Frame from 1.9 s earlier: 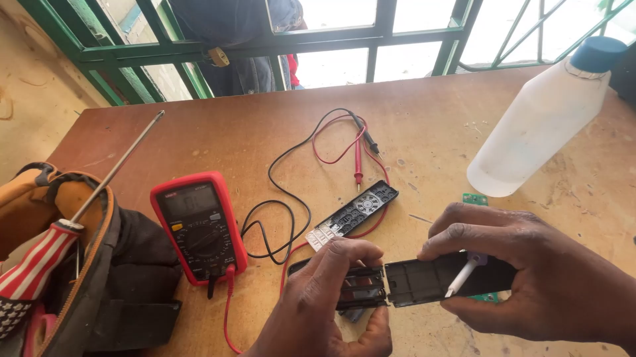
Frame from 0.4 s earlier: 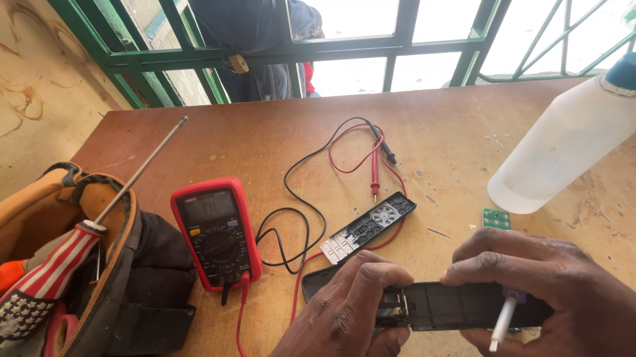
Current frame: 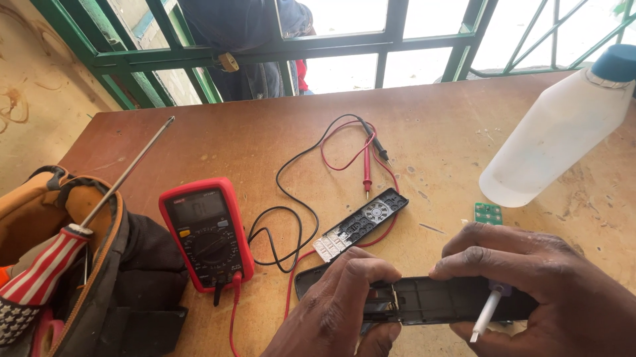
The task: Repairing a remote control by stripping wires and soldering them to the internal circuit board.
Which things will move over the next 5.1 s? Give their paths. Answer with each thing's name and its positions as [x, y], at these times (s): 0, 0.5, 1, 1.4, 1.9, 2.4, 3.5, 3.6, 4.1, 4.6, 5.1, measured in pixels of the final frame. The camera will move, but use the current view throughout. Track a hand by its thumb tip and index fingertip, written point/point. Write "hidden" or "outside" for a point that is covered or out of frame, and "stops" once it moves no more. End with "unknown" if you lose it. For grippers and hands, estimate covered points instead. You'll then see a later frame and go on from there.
long black remote back casing: [463, 299] [474, 313] [475, 320] [474, 319] [485, 316] [503, 314] [463, 299] [445, 297] [418, 288] [428, 276] [428, 282]
black battery holder: [379, 301] [399, 337] [413, 355] [406, 341] [402, 332] [405, 346] outside outside [401, 356] [398, 333] [390, 325]
small clear-handled screwdriver: [492, 300] [503, 308] [510, 308] [502, 304] [520, 304] [550, 302] [498, 304] [476, 309] [455, 299] [453, 293] [451, 302]
left hand: [398, 322]/[394, 279] [429, 328]/[413, 316] [434, 351]/[428, 306] [442, 355]/[416, 291] outside/[412, 279] outside/[425, 307] outside/[422, 353] outside [416, 353]/[408, 327] outside/[427, 313] [387, 348]/[422, 324]
right hand: [449, 324]/[431, 283] [462, 340]/[445, 304] [474, 348]/[455, 315] [470, 345]/[452, 311] [476, 339]/[463, 303] [493, 342]/[475, 300] [457, 319]/[449, 286] [437, 321]/[434, 288] [431, 306]/[422, 283] [435, 297]/[428, 281] [432, 301]/[423, 290]

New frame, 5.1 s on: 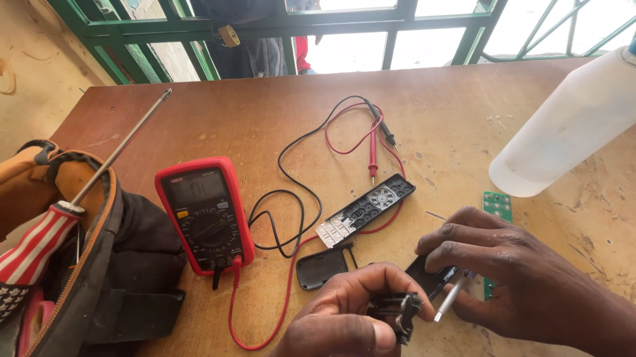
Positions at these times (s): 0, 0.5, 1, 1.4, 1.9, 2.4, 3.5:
long black remote back casing: [433, 271] [427, 273] [432, 249] stops
black battery holder: [395, 313] [393, 313] [394, 310] [396, 296] [402, 297] [407, 299] [403, 330]
small clear-handled screwdriver: [454, 291] [451, 289] [511, 311] [490, 294] [478, 297] [478, 303] hidden
left hand: [391, 337]/[427, 313] [397, 331]/[408, 320] [404, 323]/[395, 300] [394, 303]/[378, 309] [384, 286]/[387, 309] [379, 295]/[392, 309] [410, 333]/[407, 337]
right hand: [435, 289]/[426, 278] [430, 288]/[422, 286] [420, 312]/[427, 304] [407, 304]/[422, 302] [412, 303]/[448, 307] [414, 305]/[458, 313] [445, 345]/[414, 330]

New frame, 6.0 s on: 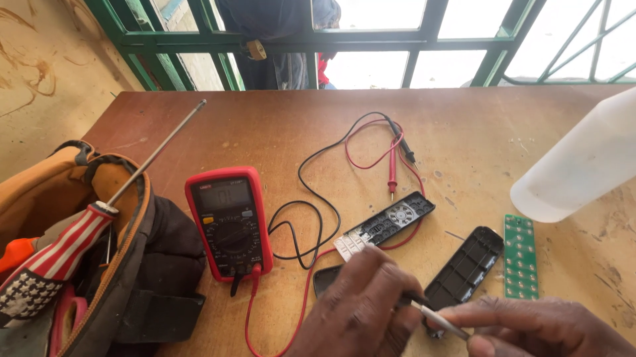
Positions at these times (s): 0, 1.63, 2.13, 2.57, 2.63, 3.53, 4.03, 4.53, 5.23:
black battery holder: [409, 299] [397, 296] [395, 293] [406, 306] [406, 306] [405, 302] [406, 302] [403, 302] [410, 315]
small clear-handled screwdriver: hidden [455, 323] [477, 315] [467, 316] [465, 316] [444, 319] [422, 309] [422, 304] [472, 294]
left hand: [417, 303]/[416, 292] [413, 304]/[411, 288] [412, 295]/[417, 293] [415, 303]/[431, 301] [417, 305]/[431, 301] [419, 310]/[413, 293] [418, 314]/[417, 299] [419, 309]/[419, 300] [407, 316]/[427, 312]

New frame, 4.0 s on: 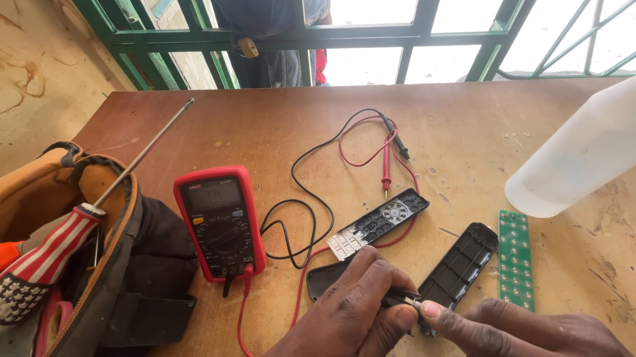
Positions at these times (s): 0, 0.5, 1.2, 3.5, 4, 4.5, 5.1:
black battery holder: [400, 299] [398, 299] [404, 313] hidden hidden outside outside
small clear-handled screwdriver: [418, 305] [418, 300] [468, 290] hidden hidden outside outside
dark green sandpaper piece: [21, 349] [21, 349] [21, 349] [21, 349] outside outside outside
left hand: [411, 313]/[412, 297] [413, 307]/[414, 298] [401, 314]/[422, 309] outside [54, 322]/[16, 269] unknown
right hand: outside/[424, 305] [464, 340]/[428, 294] [481, 296]/[456, 269] unknown

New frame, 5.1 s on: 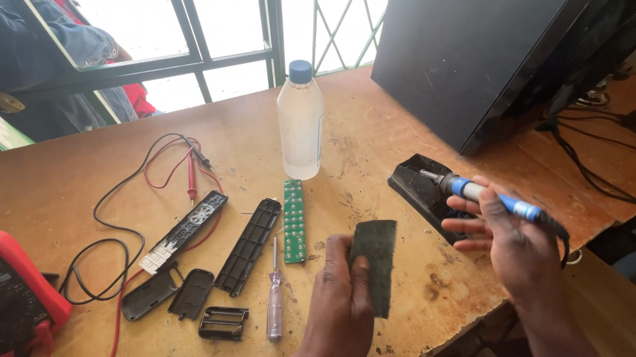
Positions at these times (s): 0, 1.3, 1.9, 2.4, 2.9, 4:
dark green sandpaper piece: [375, 263] [398, 273] [378, 252] [376, 250] [379, 251] [371, 245]
blue and grey soldering iron: [487, 195] [513, 218] [489, 276] [487, 282] [485, 286] [464, 303]
left hand: [363, 257]/[370, 258] [391, 284]/[385, 280] [378, 258]/[360, 278] [374, 252]/[361, 273] [375, 254]/[361, 271] [368, 252]/[353, 268]
right hand: [489, 190]/[471, 180] [514, 210]/[520, 211] [517, 269]/[492, 262] [509, 278]/[485, 270] [506, 280]/[482, 274] [497, 347]/[474, 318]

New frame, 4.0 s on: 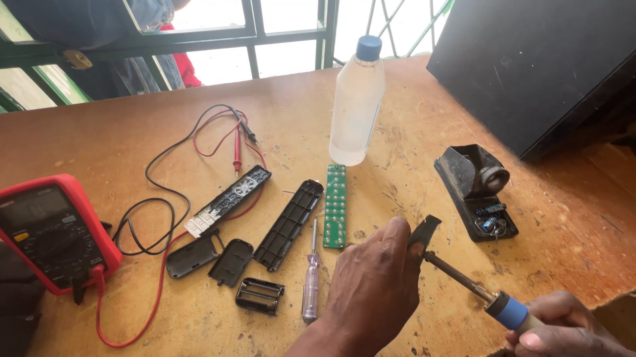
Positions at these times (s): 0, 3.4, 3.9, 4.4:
dark green sandpaper piece: [423, 236] [400, 212] [412, 225] [403, 214]
blue and grey soldering iron: [512, 313] [525, 279] [533, 294] [523, 284]
left hand: [421, 243]/[402, 257] [397, 222]/[381, 237] [409, 233]/[394, 248] [396, 222]/[389, 241]
right hand: outside/[522, 330] [556, 275]/[520, 298] [559, 287]/[541, 308] [551, 280]/[530, 318]

